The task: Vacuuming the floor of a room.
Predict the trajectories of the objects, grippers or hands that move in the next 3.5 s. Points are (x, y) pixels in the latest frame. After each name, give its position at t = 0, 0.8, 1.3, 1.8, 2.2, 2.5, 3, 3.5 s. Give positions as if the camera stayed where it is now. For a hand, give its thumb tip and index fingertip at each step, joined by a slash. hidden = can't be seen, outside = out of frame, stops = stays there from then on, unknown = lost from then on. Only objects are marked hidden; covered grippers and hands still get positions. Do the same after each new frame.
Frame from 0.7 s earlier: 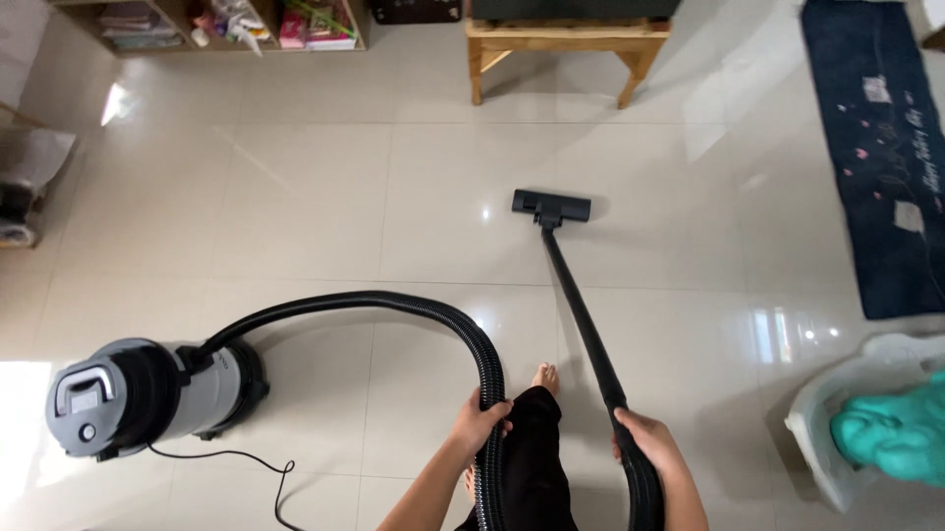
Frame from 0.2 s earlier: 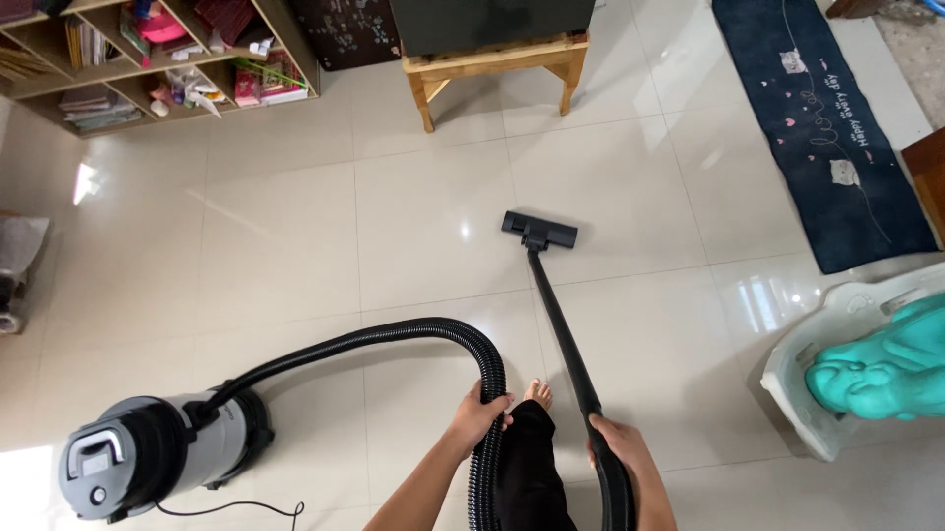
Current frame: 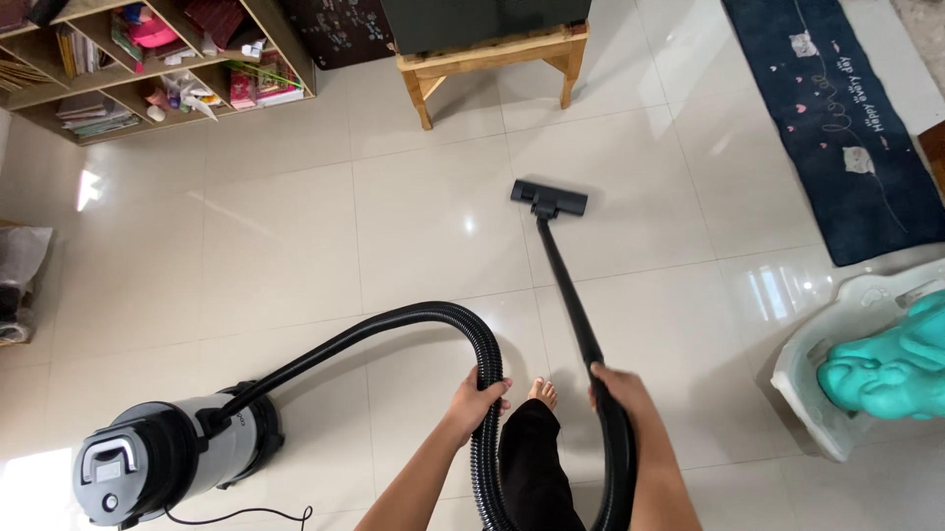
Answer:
vacuum cleaner with black hose and wand: (573, 304) (560, 163) (567, 200) (635, 327) (643, 289) (640, 238) (620, 186) (621, 190)
left hand: (508, 382)/(499, 375) (487, 243)/(482, 246) (519, 281)/(513, 279) (600, 397)/(580, 378) (607, 347)/(592, 347) (608, 316)/(593, 320) (581, 275)/(576, 279) (576, 281)/(568, 288)
right hand: (593, 365)/(591, 384) (578, 214)/(576, 234) (591, 258)/(590, 279) (663, 399)/(663, 424) (687, 363)/(684, 380) (684, 300)/(689, 321) (658, 237)/(660, 258) (673, 245)/(673, 263)

